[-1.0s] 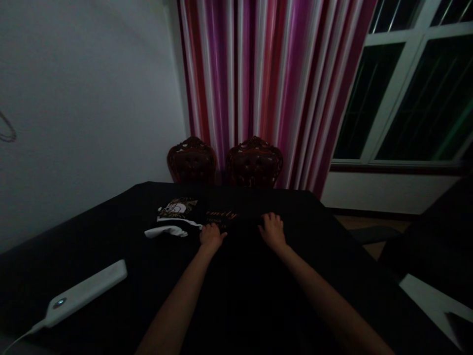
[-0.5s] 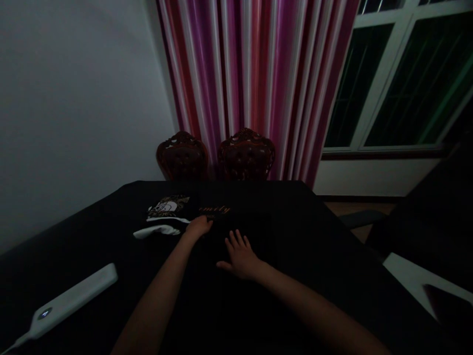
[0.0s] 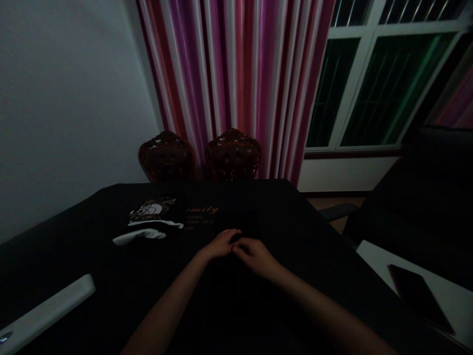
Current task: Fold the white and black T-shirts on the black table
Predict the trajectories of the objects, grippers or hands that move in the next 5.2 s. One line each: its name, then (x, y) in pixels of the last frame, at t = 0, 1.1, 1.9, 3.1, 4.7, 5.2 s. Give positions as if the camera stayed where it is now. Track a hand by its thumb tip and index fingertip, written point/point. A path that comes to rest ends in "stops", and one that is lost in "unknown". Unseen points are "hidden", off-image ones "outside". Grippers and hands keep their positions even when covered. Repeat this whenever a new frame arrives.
plain black T-shirt: (233, 271) (240, 290) (245, 320) (302, 301) (337, 268) (337, 268)
left hand: (240, 243)/(242, 233) (235, 262)/(244, 254) outside (283, 297)/(278, 285) (171, 230)/(169, 223) (172, 223)/(166, 220)
right hand: (235, 249)/(232, 248) (268, 304)/(257, 281) outside (322, 289)/(326, 278) unknown

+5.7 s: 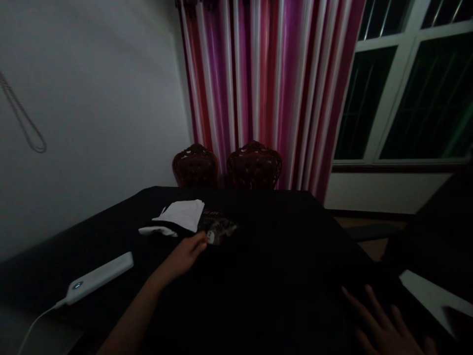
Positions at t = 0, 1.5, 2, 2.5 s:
black T-shirt with white and gold print: (222, 235) (250, 311) (256, 263) (260, 237)
left hand: (206, 242)/(207, 248) (182, 236)/(186, 233) unknown
right hand: (356, 328)/(346, 294) (353, 261)/(348, 256) unknown

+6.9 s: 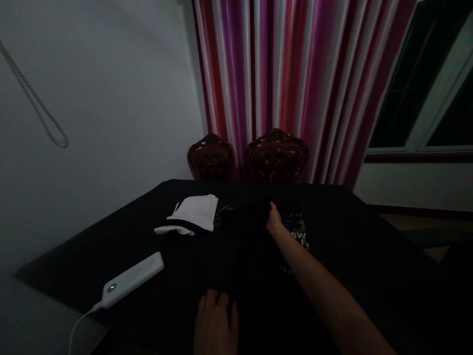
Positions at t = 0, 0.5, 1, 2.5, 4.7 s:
black T-shirt with white and gold print: (270, 271) (265, 272) (273, 277) (280, 269) (305, 339)
left hand: (230, 304)/(230, 308) (215, 314)/(212, 316) unknown
right hand: (266, 199)/(261, 199) (246, 220)/(250, 211) (266, 233)/(272, 220) (302, 202)/(299, 202) outside/(380, 348)

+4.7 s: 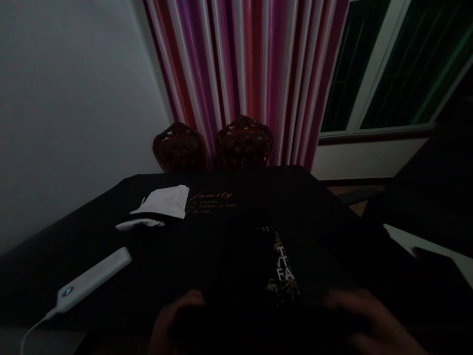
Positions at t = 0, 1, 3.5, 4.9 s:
black T-shirt with white and gold print: (255, 281) (314, 252) (442, 297) (442, 297)
white T-shirt: (164, 201) (164, 201) (234, 257) (262, 275)
right hand: (327, 296)/(306, 272) (318, 228)/(313, 216) (372, 274)/(365, 252) (329, 256)/(318, 253)

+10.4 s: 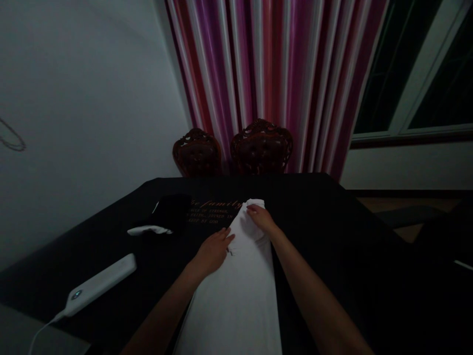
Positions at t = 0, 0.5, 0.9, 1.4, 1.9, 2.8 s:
white T-shirt: (238, 286) (236, 295) (238, 306) (235, 320) outside (249, 299)
left hand: (221, 252)/(235, 237) (212, 247)/(219, 232) (191, 326)/(184, 332) outside outside/(191, 342) unknown
right hand: (249, 210)/(246, 207) (237, 224)/(240, 213) (246, 247)/(253, 242) outside outside (286, 308)/(284, 309)

